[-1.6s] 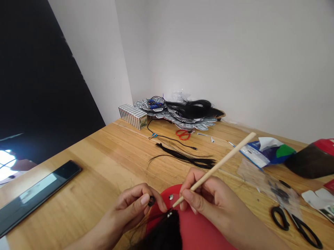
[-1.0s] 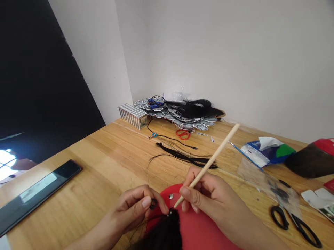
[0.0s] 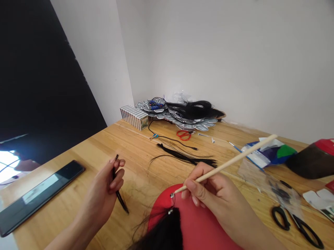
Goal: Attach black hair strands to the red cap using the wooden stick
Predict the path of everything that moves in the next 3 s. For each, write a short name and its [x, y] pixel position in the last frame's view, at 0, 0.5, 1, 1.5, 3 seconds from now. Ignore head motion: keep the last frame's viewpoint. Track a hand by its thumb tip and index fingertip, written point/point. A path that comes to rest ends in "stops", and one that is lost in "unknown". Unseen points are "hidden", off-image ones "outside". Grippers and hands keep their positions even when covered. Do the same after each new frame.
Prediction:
wooden stick: [226, 165] [263, 186] [218, 167] [213, 174] [224, 166]
small folded bundle of black hair strands: [116, 186] [158, 215] [157, 217] [156, 219] hidden
left hand: [125, 157]/[121, 168] [158, 203]/[169, 218] [155, 207]/[164, 224] [156, 212]/[162, 230] [155, 236]/[159, 242]
right hand: [184, 178]/[191, 196] [199, 180]/[196, 185] [187, 183]/[194, 200] [185, 192]/[194, 207] [185, 187]/[192, 203]

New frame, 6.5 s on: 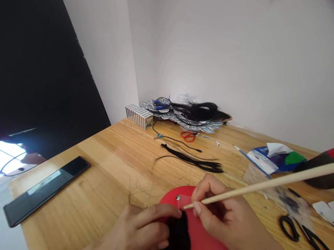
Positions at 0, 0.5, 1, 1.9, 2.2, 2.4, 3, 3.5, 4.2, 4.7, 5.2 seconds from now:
wooden stick: [259, 187] [245, 180] [238, 177] [230, 174] [227, 173] [227, 173] [239, 178] [244, 179] [254, 183] [247, 180] [243, 179]
small folded bundle of black hair strands: hidden [161, 202] [157, 208] hidden hidden hidden [146, 203] [145, 203] [145, 202] [160, 204] [156, 192]
left hand: [168, 238]/[171, 243] [162, 197]/[162, 216] [176, 206]/[166, 224] [171, 214]/[167, 228] [164, 213]/[161, 229] [166, 218]/[161, 238] [166, 204]/[175, 222] [166, 204]/[174, 222] [166, 201]/[171, 222] [162, 193]/[166, 212] [158, 182]/[153, 200]
right hand: [193, 205]/[198, 210] [192, 200]/[196, 205] [195, 199]/[197, 202] [192, 191]/[195, 198] [193, 189]/[195, 198] [192, 187]/[193, 195] [193, 198]/[199, 201] [192, 197]/[199, 203] [192, 199]/[196, 207] [193, 196]/[197, 204] [192, 191]/[192, 199]

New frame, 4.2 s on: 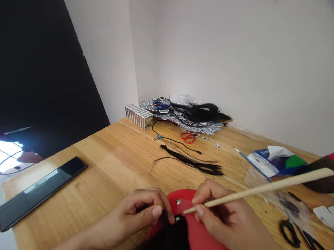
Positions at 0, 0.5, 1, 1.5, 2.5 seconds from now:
wooden stick: [258, 190] [251, 187] [246, 185] [245, 188] [227, 180]
small folded bundle of black hair strands: [144, 208] [159, 210] [155, 197] [154, 196] [158, 203]
left hand: [165, 208]/[170, 230] [161, 199]/[165, 218] [157, 187]/[152, 206] [157, 186]/[151, 205] [162, 194]/[160, 214]
right hand: [193, 206]/[197, 213] [194, 202]/[198, 211] [193, 197]/[193, 205] [191, 200]/[191, 211] [191, 190]/[194, 205]

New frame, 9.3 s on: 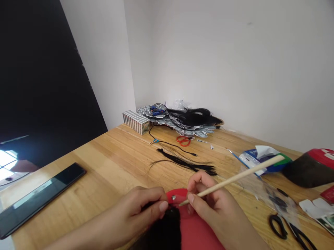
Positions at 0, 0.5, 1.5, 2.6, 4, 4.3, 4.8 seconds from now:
wooden stick: [231, 181] [228, 179] [221, 177] [235, 184] [223, 180] [219, 179] [226, 183]
small folded bundle of black hair strands: [149, 206] [160, 202] hidden [145, 202] [154, 192] [154, 193] [154, 198]
left hand: [170, 200]/[157, 221] [175, 204]/[162, 215] [163, 216]/[153, 227] [162, 200]/[160, 223] [155, 182]/[154, 200] [157, 182]/[153, 201] [153, 189]/[155, 206]
right hand: [186, 195]/[190, 196] [187, 193]/[190, 196] [186, 189]/[189, 195] [186, 197]/[194, 202] [184, 187]/[190, 207] [186, 185]/[190, 206] [185, 189]/[188, 208]

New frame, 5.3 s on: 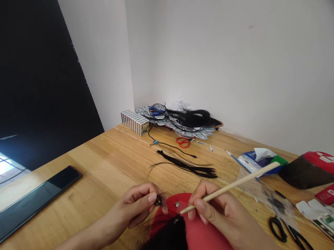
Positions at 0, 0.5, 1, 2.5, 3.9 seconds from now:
wooden stick: [230, 187] [236, 191] [236, 191] [227, 180] hidden
small folded bundle of black hair strands: [158, 201] [158, 203] [157, 205] [160, 207] [144, 195]
left hand: [159, 193]/[156, 209] [158, 194]/[157, 211] [158, 194]/[162, 213] [164, 197]/[161, 215] [157, 175]/[150, 191]
right hand: [193, 195]/[201, 217] [190, 197]/[192, 214] [189, 198]/[193, 216] [194, 187]/[203, 211] unknown

